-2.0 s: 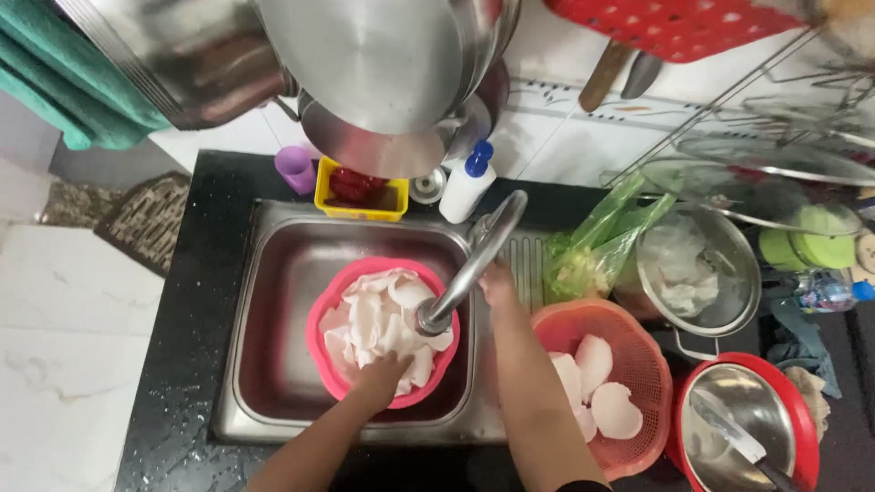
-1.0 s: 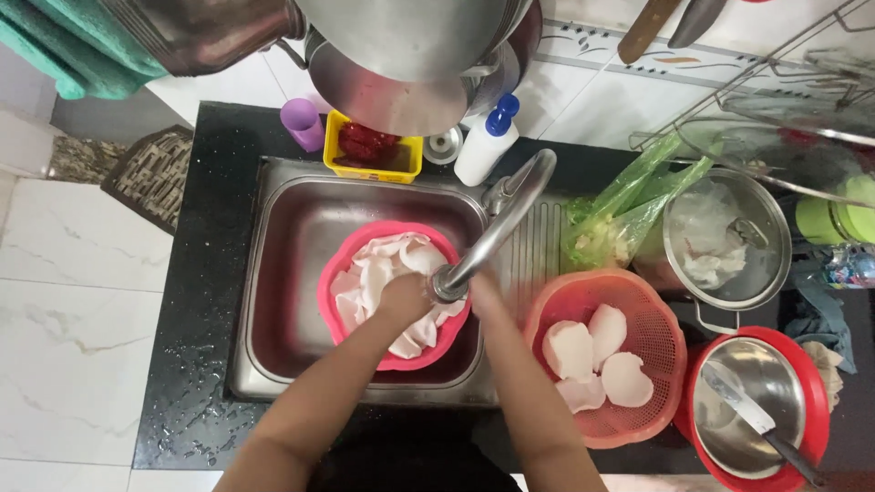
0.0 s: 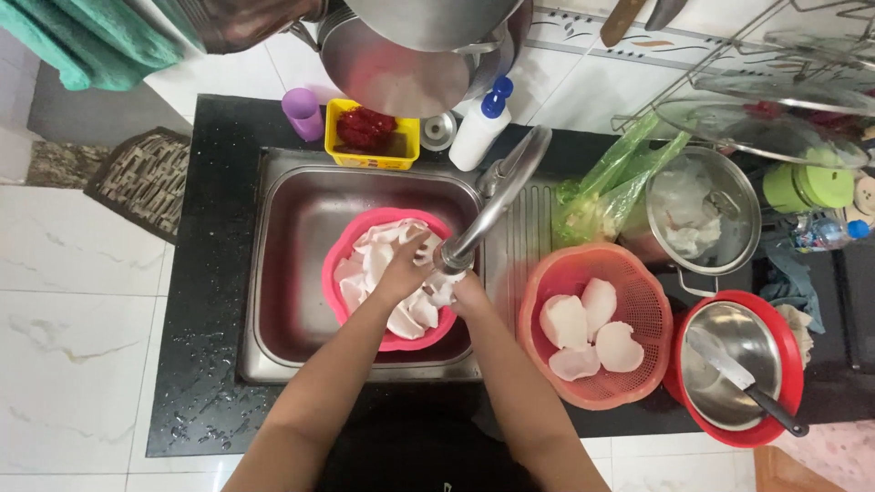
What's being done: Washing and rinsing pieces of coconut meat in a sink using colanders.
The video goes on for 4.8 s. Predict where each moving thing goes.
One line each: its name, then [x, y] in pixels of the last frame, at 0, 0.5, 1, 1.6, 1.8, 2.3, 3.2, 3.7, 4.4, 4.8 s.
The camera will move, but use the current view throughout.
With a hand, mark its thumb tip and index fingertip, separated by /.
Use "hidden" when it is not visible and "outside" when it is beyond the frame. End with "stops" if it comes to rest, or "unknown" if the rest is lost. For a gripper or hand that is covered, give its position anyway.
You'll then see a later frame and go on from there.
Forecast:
white coconut meat piece: [440, 284] [445, 284] [440, 277] [443, 276] [442, 276] [434, 276] [452, 277] [437, 271] [616, 345] [616, 345]
left hand: [436, 265]/[431, 232] [446, 261]/[451, 258] [426, 242]/[435, 242] [435, 247]/[428, 259] [432, 256]/[435, 252] [427, 271]/[432, 271] [448, 285]/[436, 280] [418, 254]/[423, 255] [423, 304]/[412, 288] [432, 270]/[428, 266]
right hand: [428, 271]/[424, 270] [437, 272]/[438, 271] [437, 275]/[437, 268] [432, 280]/[452, 246] [439, 276]/[439, 267] [442, 255]/[448, 251] [456, 252]/[439, 249] [437, 259]/[445, 247] [602, 328]/[570, 330] [456, 280]/[468, 268]

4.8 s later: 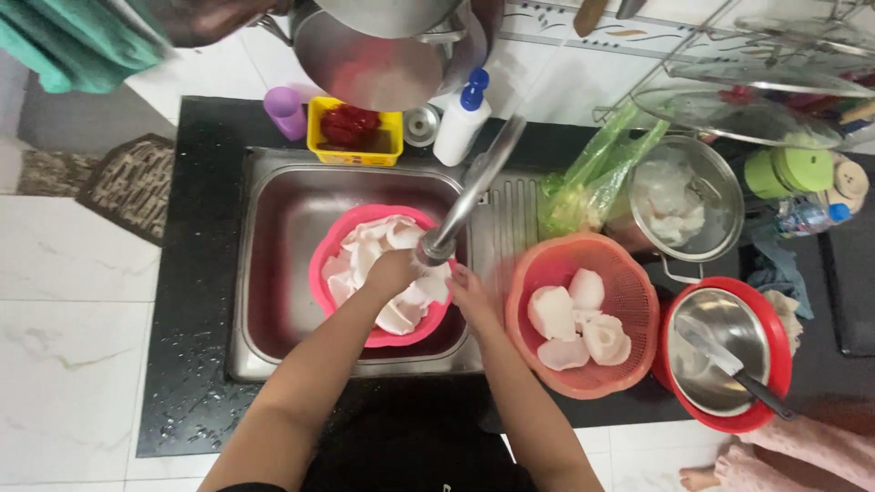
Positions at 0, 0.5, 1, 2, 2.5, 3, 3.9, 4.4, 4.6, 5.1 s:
white coconut meat piece: [429, 277] [427, 272] [430, 276] [399, 271] [474, 287] [558, 273] stops
left hand: [421, 266]/[418, 263] [415, 246]/[418, 258] [432, 265]/[432, 259] [398, 289]/[380, 287] [392, 284]/[388, 275] [407, 253]/[406, 242] [408, 251]/[412, 261] [421, 277]/[422, 262] [429, 270]/[426, 259] [401, 229]/[409, 242]
right hand: [446, 276]/[458, 265] [425, 271]/[429, 272] [439, 267]/[431, 272] [393, 259]/[403, 258] [480, 280]/[473, 289] [467, 263]/[470, 255] [410, 268]/[417, 257] [428, 262]/[428, 265] [452, 251]/[448, 261] [407, 255]/[419, 248]

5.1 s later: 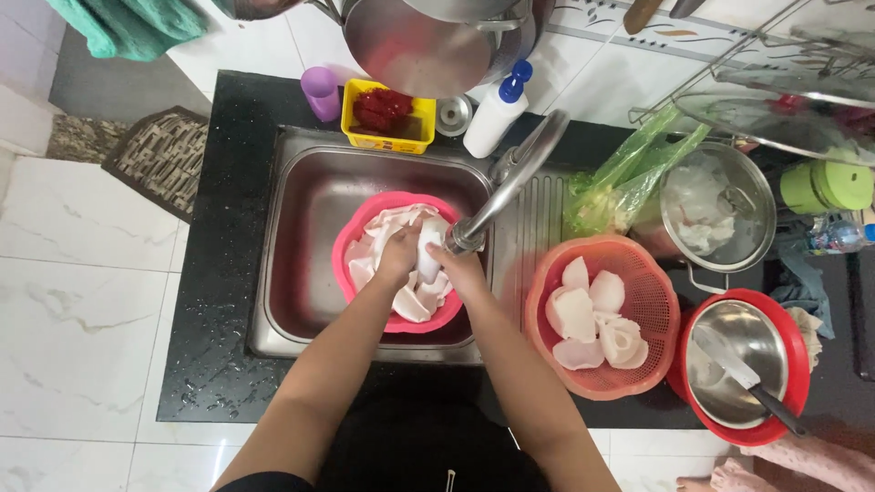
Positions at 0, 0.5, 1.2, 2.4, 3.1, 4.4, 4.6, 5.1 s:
white coconut meat piece: [431, 250] [504, 275] [577, 310] stops
white coconut meat piece: hidden hidden [442, 269] [448, 270] [437, 258] [444, 255] [492, 249] [598, 306]
left hand: [420, 218]/[427, 232] [426, 260]/[430, 247] [449, 268]/[435, 263] [441, 257]/[435, 256] [422, 245]/[414, 245] [439, 272]/[431, 258] [428, 263]/[425, 261] [411, 294]/[413, 297]
right hand: [424, 245]/[436, 238] [505, 259]/[514, 257] [467, 273]/[481, 253] [461, 246]/[465, 247] [437, 265]/[436, 246] [463, 259]/[470, 266] [509, 260]/[502, 239] [584, 308]/[611, 294]

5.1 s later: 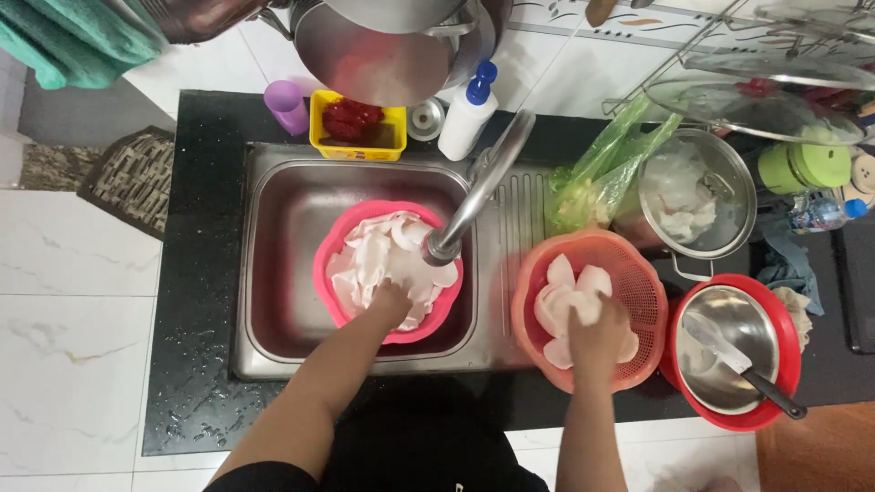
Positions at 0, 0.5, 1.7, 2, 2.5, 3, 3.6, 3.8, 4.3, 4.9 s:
white coconut meat piece: [587, 305] [596, 328] stops
white coconut meat piece: hidden [429, 273] [441, 280] [434, 273] [445, 282] [430, 288] [497, 276] [584, 299] [578, 268] [578, 268]
left hand: [400, 306]/[402, 308] [414, 275]/[416, 258] [432, 264]/[423, 248] [414, 248]/[428, 227] [430, 287]/[435, 261] [418, 238]/[421, 245] [418, 253]/[418, 251] [383, 276]/[390, 270] [460, 275]/[453, 258] [424, 245]/[422, 231]
right hand: [572, 308]/[598, 292] [415, 282]/[445, 258] [447, 264]/[453, 262] [429, 277]/[425, 276] [448, 242]/[428, 239] [418, 260]/[410, 260] [501, 265]/[497, 264] [591, 298]/[572, 296] [483, 336]/[480, 324] [430, 268]/[435, 253]

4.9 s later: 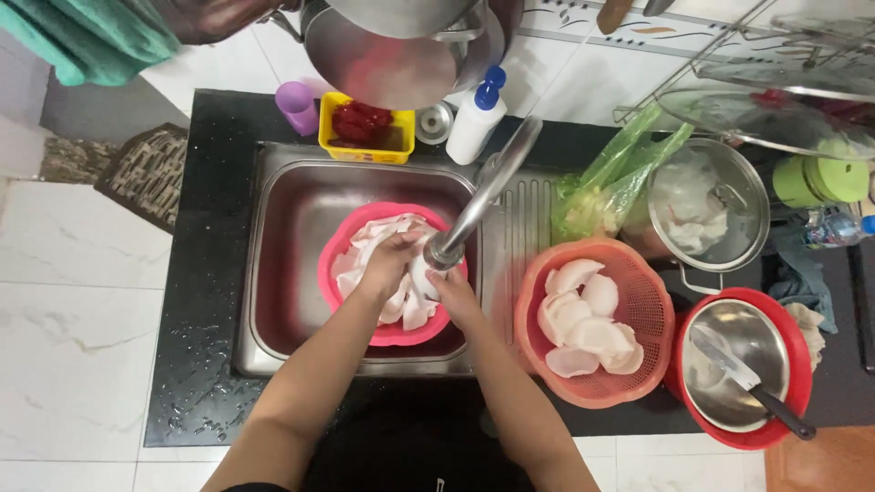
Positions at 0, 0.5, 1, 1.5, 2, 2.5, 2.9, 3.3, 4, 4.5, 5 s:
white coconut meat piece: [425, 275] [438, 280] [425, 281] [421, 287] [477, 257] [592, 287] stops
left hand: [424, 247]/[423, 233] [434, 265]/[431, 243] [406, 270]/[407, 252] [422, 264]/[423, 262] [408, 265]/[413, 256] [401, 269]/[398, 245] [380, 274]/[378, 263] [427, 275]/[427, 266] [429, 256]/[428, 248] [432, 270]/[433, 267] [428, 262]/[427, 248]
right hand: [429, 271]/[436, 255] [455, 260]/[453, 263] [440, 261]/[434, 260] [435, 281]/[439, 279] [494, 265]/[492, 243] [564, 323]/[552, 312] [490, 316]/[485, 311] [445, 262]/[449, 251] [435, 249]/[437, 242] [439, 247]/[426, 249] [431, 245]/[436, 251]

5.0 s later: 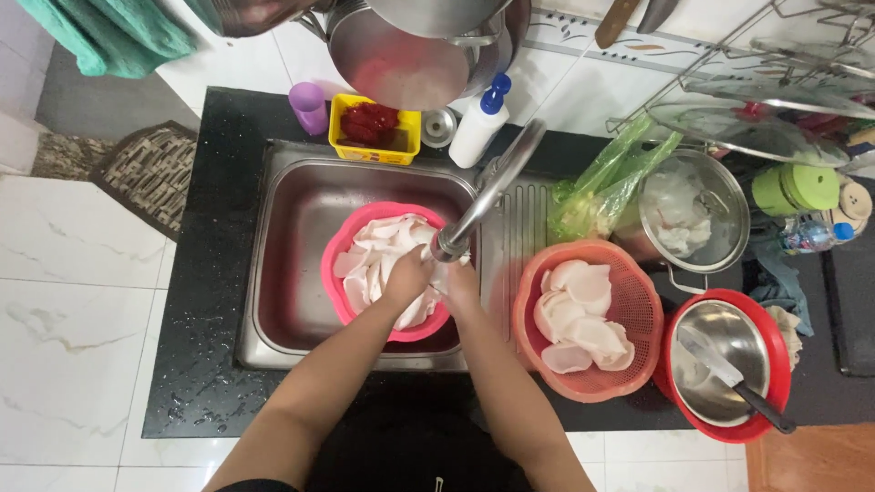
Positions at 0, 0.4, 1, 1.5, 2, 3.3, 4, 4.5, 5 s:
white coconut meat piece: [437, 275] [456, 269] [445, 265] [598, 315] [615, 315] stops
white coconut meat piece: hidden hidden hidden hidden [405, 268] [434, 285] [434, 272] stops
left hand: [432, 262]/[430, 248] [446, 269]/[447, 246] [421, 256]/[424, 247] [414, 299]/[394, 280] [426, 287]/[422, 278] [427, 261]/[426, 256] [424, 257]/[421, 258] [424, 272]/[430, 244] [454, 281]/[426, 240]
right hand: [436, 244]/[440, 252] [476, 245]/[455, 267] [451, 262]/[456, 270] [594, 329]/[573, 318] [441, 307]/[462, 290] [443, 265]/[447, 272] [440, 272]/[448, 260] [450, 266]/[434, 273] [450, 248]/[437, 253]

